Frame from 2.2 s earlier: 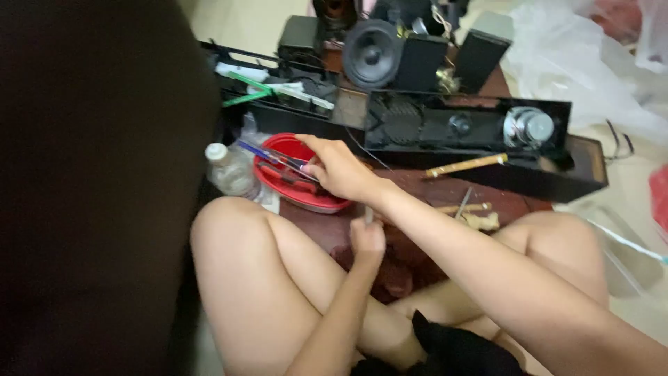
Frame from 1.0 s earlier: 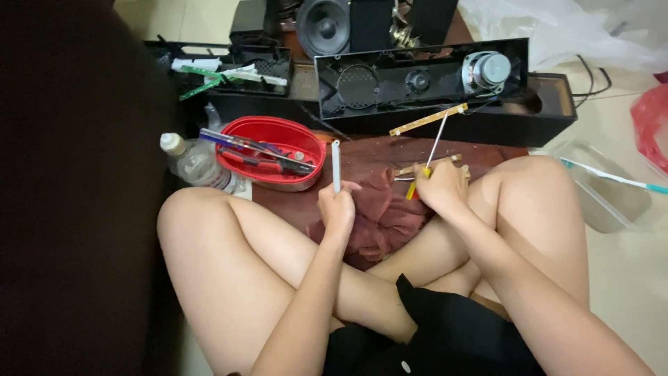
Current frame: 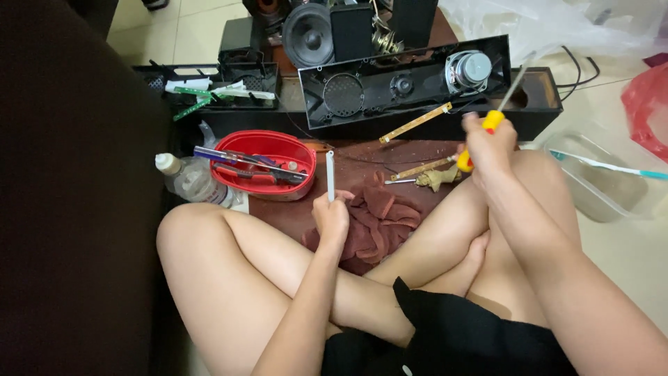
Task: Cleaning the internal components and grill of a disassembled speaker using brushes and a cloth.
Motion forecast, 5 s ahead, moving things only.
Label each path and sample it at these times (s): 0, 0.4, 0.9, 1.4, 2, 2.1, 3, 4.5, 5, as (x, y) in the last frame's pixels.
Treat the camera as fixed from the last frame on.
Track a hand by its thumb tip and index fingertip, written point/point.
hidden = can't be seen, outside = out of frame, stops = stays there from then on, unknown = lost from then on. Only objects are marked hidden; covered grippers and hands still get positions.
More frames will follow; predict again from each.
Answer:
yellow-handled screwdriver: (495, 117) (457, 99) (465, 120) (456, 126) (456, 133) (453, 132) (396, 157) (405, 165) (405, 165)
white plastic strip: (331, 185) (332, 188) (331, 188) (332, 187) (333, 188) (334, 187) (331, 185) (368, 184) (371, 192)
brown cloth: (374, 221) (374, 221) (374, 221) (374, 221) (374, 221) (374, 221) (374, 221) (377, 234) (381, 234)
left hand: (342, 201)/(353, 198) (342, 202)/(354, 198) (341, 202)/(355, 199) (342, 203)/(355, 199) (344, 202)/(355, 198) (344, 201)/(355, 197) (343, 199)/(355, 194) (356, 213)/(340, 195) (363, 218)/(355, 203)
right hand: (471, 115)/(484, 122) (442, 113)/(463, 108) (455, 131)/(465, 135) (446, 145)/(456, 143) (448, 160)/(466, 145) (447, 160)/(463, 143) (422, 164)/(415, 140) (361, 196)/(364, 190) (354, 209)/(356, 205)

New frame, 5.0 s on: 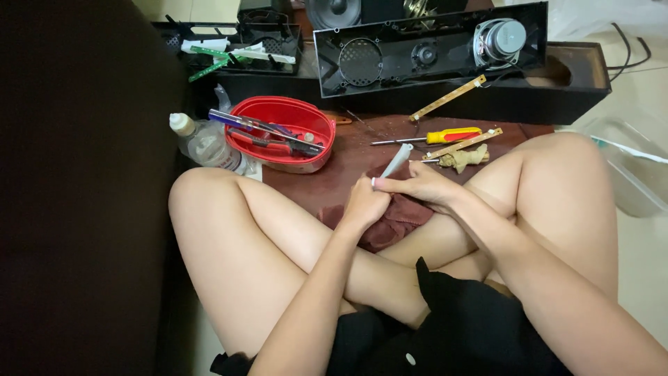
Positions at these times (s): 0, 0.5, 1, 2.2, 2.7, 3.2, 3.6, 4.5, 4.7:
white plastic strip: (390, 169) (392, 169) (394, 175) (393, 175) (380, 171) (393, 172) (374, 171) (381, 181) (371, 155)
brown cloth: (399, 214) (399, 211) (409, 196) (407, 198) (401, 212) (417, 187) (413, 159) (407, 193) (421, 179)
left hand: (380, 196)/(373, 181) (395, 196)/(389, 180) (395, 201)/(391, 190) (389, 202)/(392, 205) (382, 188)/(383, 197) (396, 195)/(392, 195) (368, 187)/(366, 191) (369, 192)/(367, 195) (380, 174)/(375, 181)
right hand: (371, 186)/(374, 182) (388, 184)/(385, 171) (419, 150)/(416, 139) (409, 150)/(404, 143) (375, 193)/(376, 180) (438, 125)/(421, 129) (399, 137)/(427, 117) (414, 172)/(405, 160) (450, 118)/(443, 116)

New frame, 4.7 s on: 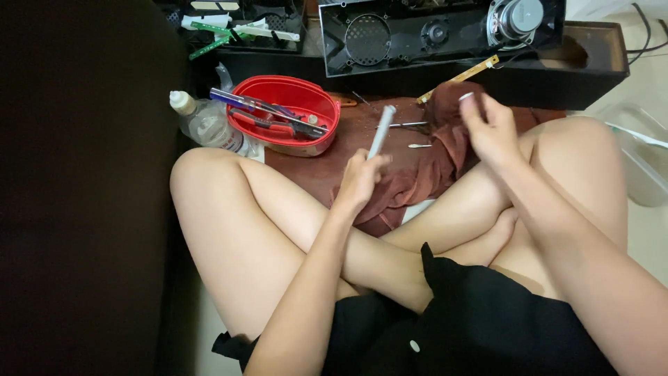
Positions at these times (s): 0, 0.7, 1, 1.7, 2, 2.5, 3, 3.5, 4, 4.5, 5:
white plastic strip: (378, 141) (377, 163) (381, 163) (385, 161) (384, 160) (389, 160) (387, 145) (379, 154) (379, 147) (394, 163) (407, 169)
brown cloth: (430, 167) (400, 188) (400, 189) (403, 188) (401, 186) (401, 187) (401, 183) (400, 193) (400, 193) (419, 173) (431, 174)
left hand: (388, 161)/(382, 168) (390, 167)/(390, 168) (394, 163)/(395, 160) (399, 162)/(393, 154) (399, 157)/(392, 149) (383, 155)/(380, 147) (380, 136)/(372, 130) (386, 151)/(387, 150) (384, 142)/(390, 140) (392, 147)/(404, 176) (408, 151)/(415, 182)
right hand: (464, 101)/(456, 99) (396, 179)/(395, 149) (400, 177)/(397, 149) (403, 171)/(397, 144) (419, 166)/(409, 155) (423, 171)/(415, 153) (422, 155)/(416, 136) (402, 180)/(400, 159) (401, 180)/(407, 158) (413, 144)/(417, 127) (432, 111)/(438, 121)

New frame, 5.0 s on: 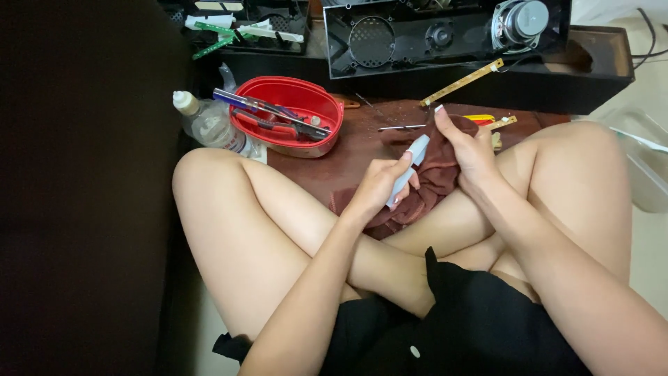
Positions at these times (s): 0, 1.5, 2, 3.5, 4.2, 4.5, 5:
white plastic strip: (407, 170) (365, 145) (376, 140) (342, 130) (227, 4) (258, 14) (253, 9)
brown cloth: (431, 175) (410, 188) (440, 159) (420, 182) (419, 193) (417, 195) (427, 186)
left hand: (408, 152)/(415, 183) (361, 131)/(380, 151) (377, 135)/(390, 150) (363, 130)/(365, 130) outside/(234, 3) (241, 14)/(235, 22) (283, 114)/(281, 116)
right hand: (434, 113)/(439, 123) (401, 162)/(401, 151) (494, 87)/(489, 93) (479, 96)/(476, 111) (471, 104)/(466, 119) (466, 108)/(462, 125) (491, 98)/(485, 113)

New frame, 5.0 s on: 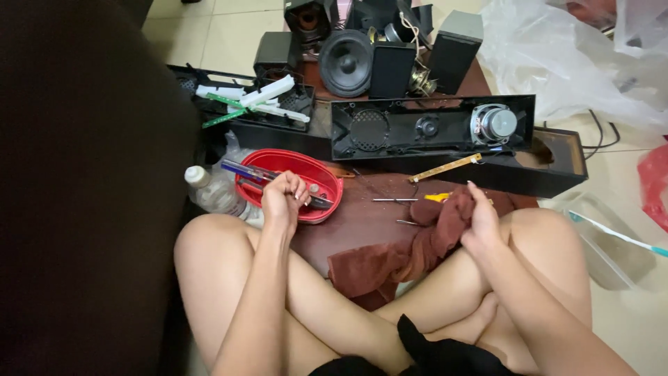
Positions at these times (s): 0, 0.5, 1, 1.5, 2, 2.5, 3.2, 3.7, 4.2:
tan and green circuit strip: (446, 168) (446, 168) (470, 171) (483, 185) (485, 188) (489, 196) (471, 196) (465, 196) (438, 191)
tan and green circuit strip: (478, 204) (478, 204) (478, 204) (473, 201) (467, 197) (462, 193) (461, 181) (435, 173) hidden
left hand: (293, 186)/(291, 188) (278, 172)/(311, 173) (285, 171)/(317, 172) (328, 175)/(344, 183) (419, 181)/(408, 175) (447, 208)/(436, 191) (426, 174)/(428, 176) (401, 188)/(399, 182) (414, 194)/(405, 203)
right hand: (471, 181)/(466, 193) (448, 169)/(458, 178) (480, 165)/(474, 164) (513, 171)/(491, 180) (517, 174)/(501, 180) (514, 176)/(506, 185) (497, 179)/(488, 192) (497, 176)/(480, 189) (467, 185)/(464, 193)

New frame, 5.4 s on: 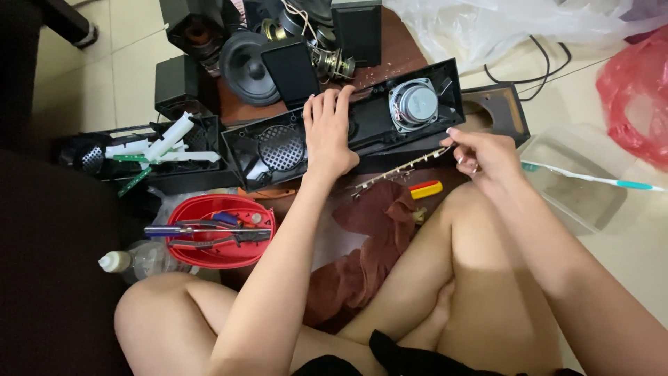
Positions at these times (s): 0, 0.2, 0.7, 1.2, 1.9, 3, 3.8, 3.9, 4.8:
tan and green circuit strip: (405, 167) (403, 170) (413, 175) (377, 194) (377, 194) (377, 194) (377, 194) (377, 194) hidden
red oval tool container: (219, 231) (219, 231) (219, 231) (219, 231) (219, 231) (224, 229) (218, 225) (219, 224) (207, 239)
orange-handled paintbrush: (265, 192) (265, 192) (265, 192) (265, 192) (265, 192) (265, 192) hidden hidden (305, 206)
left hand: (340, 152)/(350, 86) (340, 151)/(354, 84) (347, 149)/(353, 81) (343, 172)/(345, 98) (265, 216)/(272, 205) (272, 253)/(249, 238) (258, 255)/(253, 258) (258, 256)/(252, 259) (278, 258)/(248, 236)
right hand: (450, 130)/(447, 141) (448, 135)/(446, 146) (463, 139)/(460, 149) (491, 144)/(487, 148) (368, 228)/(366, 221) (272, 218)/(252, 201) (258, 203)/(257, 190) (260, 201)/(261, 191) (333, 200)/(324, 190)

